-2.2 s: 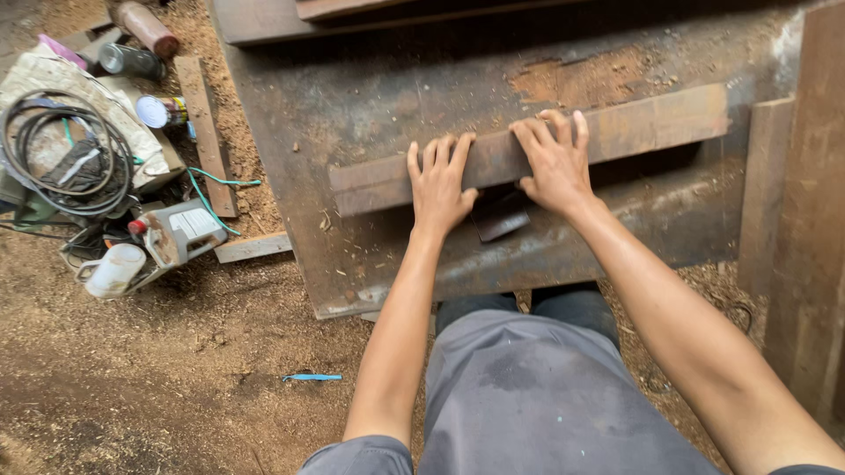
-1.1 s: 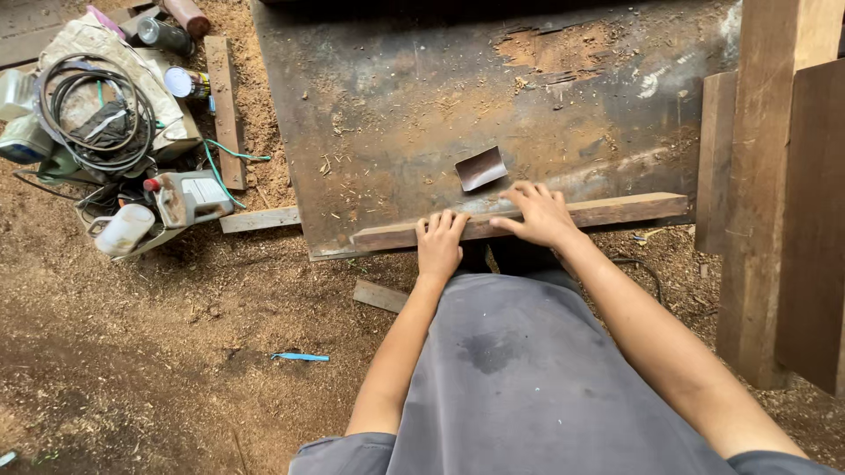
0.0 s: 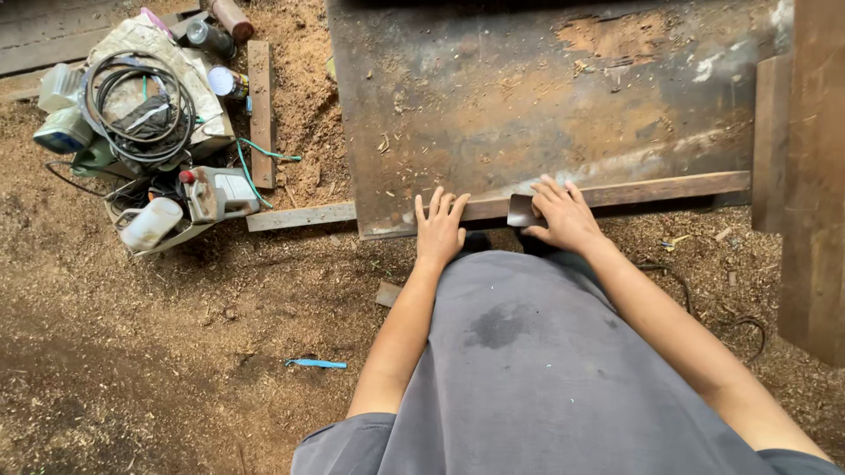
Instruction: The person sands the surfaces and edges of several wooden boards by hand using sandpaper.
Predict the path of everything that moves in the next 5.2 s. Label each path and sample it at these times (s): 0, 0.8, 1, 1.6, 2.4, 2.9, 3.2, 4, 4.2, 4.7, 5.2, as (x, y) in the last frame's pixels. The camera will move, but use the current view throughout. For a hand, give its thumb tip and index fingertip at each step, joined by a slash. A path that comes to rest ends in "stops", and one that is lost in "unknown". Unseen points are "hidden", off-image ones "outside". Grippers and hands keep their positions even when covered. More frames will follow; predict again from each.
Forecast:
long tapered wooden board: (581, 197) (564, 200) (574, 199) (558, 200) (575, 229) (540, 248) (547, 267) (534, 258) (518, 266) (524, 251) (524, 244)
folded piece of dark sandpaper: (528, 210) (517, 192) (476, 198) (450, 218) (503, 236) (579, 289) (539, 346) (492, 358) (505, 301) (517, 269) (542, 236)
left hand: (459, 231)/(466, 194) (431, 230)/(428, 200) (427, 223)/(419, 201) (463, 222)/(449, 190) (513, 271)/(479, 228) (579, 283)/(525, 194) (522, 286)/(498, 238) (530, 278)/(484, 250) (529, 286)/(481, 240) (518, 283)/(472, 239) (546, 282)/(498, 215)
right hand: (528, 233)/(542, 215) (514, 203)/(519, 194) (480, 215)/(476, 206) (476, 235)/(456, 201) (520, 243)/(502, 212) (589, 275)/(563, 213) (542, 312)/(525, 243) (544, 326)/(518, 250) (542, 292)/(520, 222) (540, 263)/(517, 200) (572, 233)/(544, 169)

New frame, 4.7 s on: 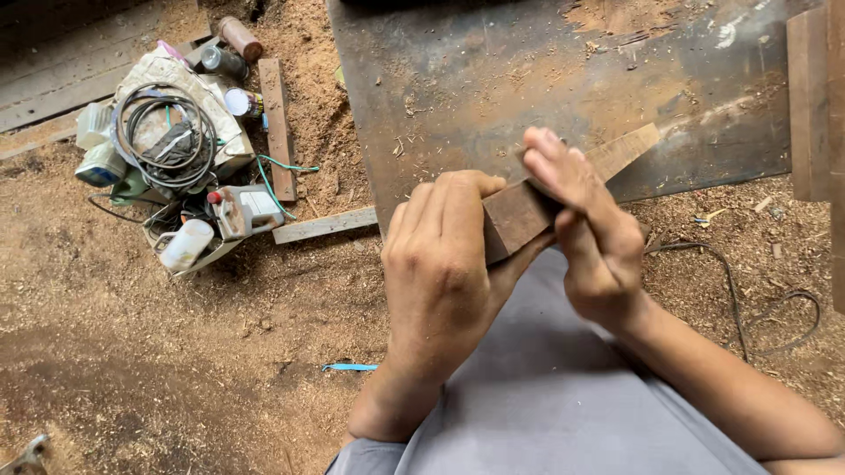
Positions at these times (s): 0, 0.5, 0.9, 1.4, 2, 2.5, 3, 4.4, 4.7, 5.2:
long tapered wooden board: (548, 198) (547, 188) (548, 189) (537, 196) (518, 208) (518, 204) (681, 160) (678, 173) (680, 168) (657, 163)
folded piece of dark sandpaper: (548, 178) (574, 148) (538, 211) (539, 171) (510, 182) hidden hidden hidden hidden hidden
left hand: (545, 233)/(494, 191) (574, 226)/(519, 160) (533, 229)/(496, 179) (520, 243)/(464, 198) (484, 261)/(438, 220) (477, 272)/(436, 230) (465, 226)/(432, 194) (525, 198)/(552, 158) (542, 195)/(560, 158) (553, 190)/(553, 160)
right hand: (566, 206)/(535, 151) (594, 174)/(559, 120) (552, 262)/(537, 189) (543, 205)/(526, 150) (514, 221)/(485, 160) (516, 222)/(483, 185) (555, 194)/(532, 181) (590, 201)/(564, 178) (592, 197)/(567, 172) (595, 185)/(562, 166)

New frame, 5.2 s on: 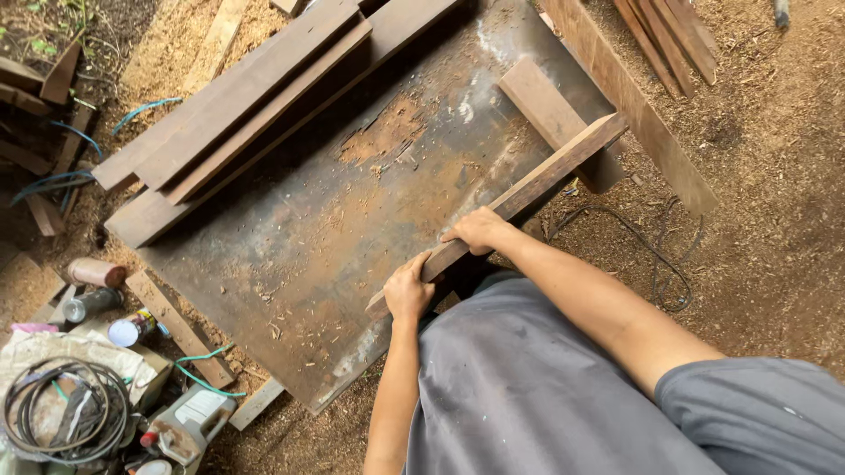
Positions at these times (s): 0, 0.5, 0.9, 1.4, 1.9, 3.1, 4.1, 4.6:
long tapered wooden board: (508, 207) (495, 190) (511, 182) (503, 185) (497, 196) (487, 212) (491, 186) (484, 191)
folded piece of dark sandpaper: hidden hidden (448, 247) (439, 243) (403, 276) (394, 291) (409, 257) (431, 232)
left hand: (442, 276)/(428, 252) (429, 274)/(417, 253) (430, 282)/(408, 249) (409, 291)/(388, 264) (400, 297)/(373, 271) (394, 306)/(380, 285) (418, 290)/(373, 259) (438, 271)/(399, 241)
right hand: (476, 245)/(443, 240) (459, 253)/(427, 227) (455, 271)/(431, 232) (454, 258)/(422, 232) (417, 288)/(385, 263) (411, 300)/(380, 276) (425, 268)/(392, 246) (445, 246)/(413, 222)

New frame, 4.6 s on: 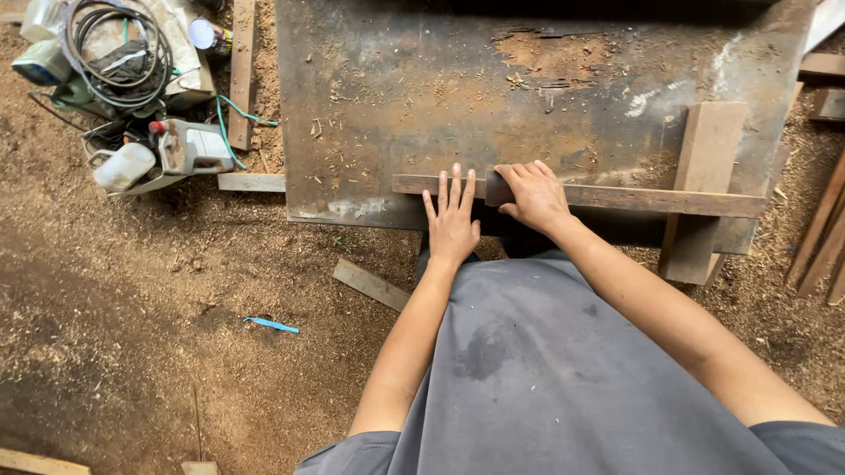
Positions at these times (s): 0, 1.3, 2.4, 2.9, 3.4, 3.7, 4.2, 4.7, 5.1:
long tapered wooden board: (576, 195) (584, 194) (561, 197) (545, 202) (544, 207) (544, 208) (550, 205) (551, 206) (556, 199)
folded piece of dark sandpaper: (502, 187) (558, 190) (561, 198) (540, 210) (533, 214) (534, 215) (578, 210) (626, 215) (652, 208)
left hand: (475, 223)/(470, 171) (512, 207)/(521, 165) (507, 214)/(526, 174) (495, 212)/(513, 188) (495, 216)/(513, 191) (498, 222)/(512, 193) (526, 236)/(547, 186) (541, 242)/(563, 198) (546, 239)/(569, 191)
right hand: (501, 208)/(495, 166) (559, 211)/(555, 165) (564, 222)/(556, 172) (546, 227)/(540, 185) (513, 232)/(528, 186) (513, 229)/(527, 189) (556, 226)/(580, 184) (602, 233)/(627, 187) (625, 232)/(645, 180)

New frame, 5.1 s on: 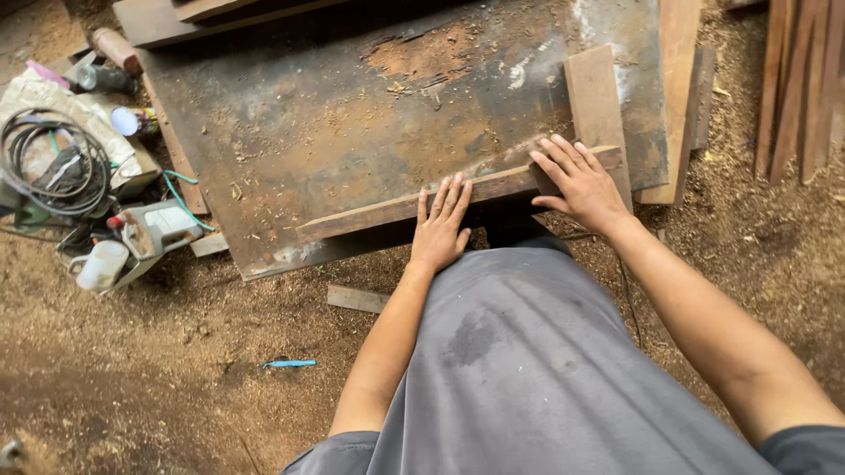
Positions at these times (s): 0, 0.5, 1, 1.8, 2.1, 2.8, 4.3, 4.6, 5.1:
long tapered wooden board: (462, 194) (467, 197) (468, 191) (465, 198) (459, 192) (439, 194) (449, 186) (463, 173) (442, 188)
folded piece of dark sandpaper: (548, 177) (547, 176) (561, 166) (548, 182) (484, 183) (425, 187) (369, 202) (355, 201) (357, 213)
left hand: (469, 233)/(469, 184) (503, 211)/(505, 167) (496, 204)/(501, 167) (445, 227)/(444, 182) (430, 233)/(424, 187) (390, 248)/(384, 206) (356, 248)/(322, 211) (345, 254)/(309, 218) (328, 248)/(303, 217)
right hand: (532, 207)/(533, 152) (538, 206)/(537, 154) (547, 191)/(548, 144) (525, 178)/(540, 176) (467, 212)/(465, 198) (432, 214)/(425, 209) (377, 223)/(368, 216) (364, 222)/(361, 215) (365, 231)/(346, 196)

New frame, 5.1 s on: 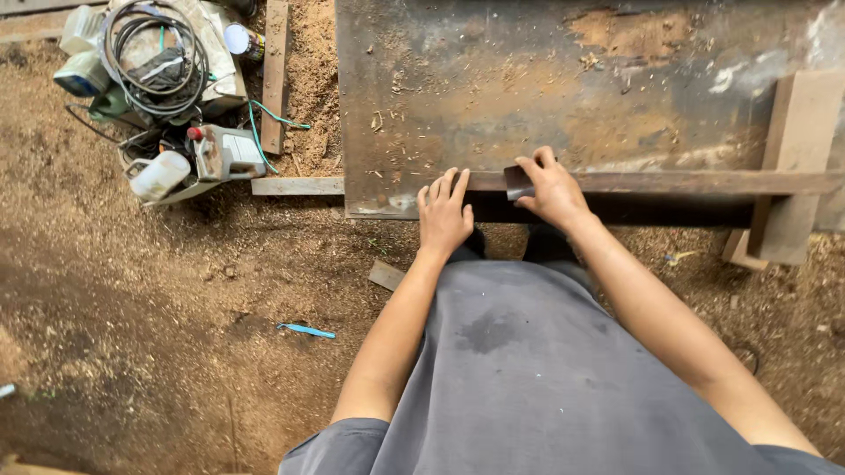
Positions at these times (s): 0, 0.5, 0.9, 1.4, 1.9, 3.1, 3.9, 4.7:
long tapered wooden board: (640, 182) (611, 180) (613, 179) (610, 179) (637, 180) (646, 173) stops
folded piece of dark sandpaper: (522, 182) (492, 178) (494, 176) (487, 175) (500, 179) (637, 168) (614, 163) (601, 160)
left hand: (468, 209)/(463, 168) (451, 215)/(444, 170) (445, 217)/(436, 176) (451, 221)/(441, 178) (472, 223)/(456, 173) (573, 212)/(580, 156) stops
right hand: (521, 203)/(519, 161) (486, 198)/(490, 158) (490, 198)/(495, 157) (481, 197)/(490, 155) (491, 201)/(501, 162) (625, 196)/(636, 142) (616, 169)/(620, 158) (596, 163)/(605, 153)

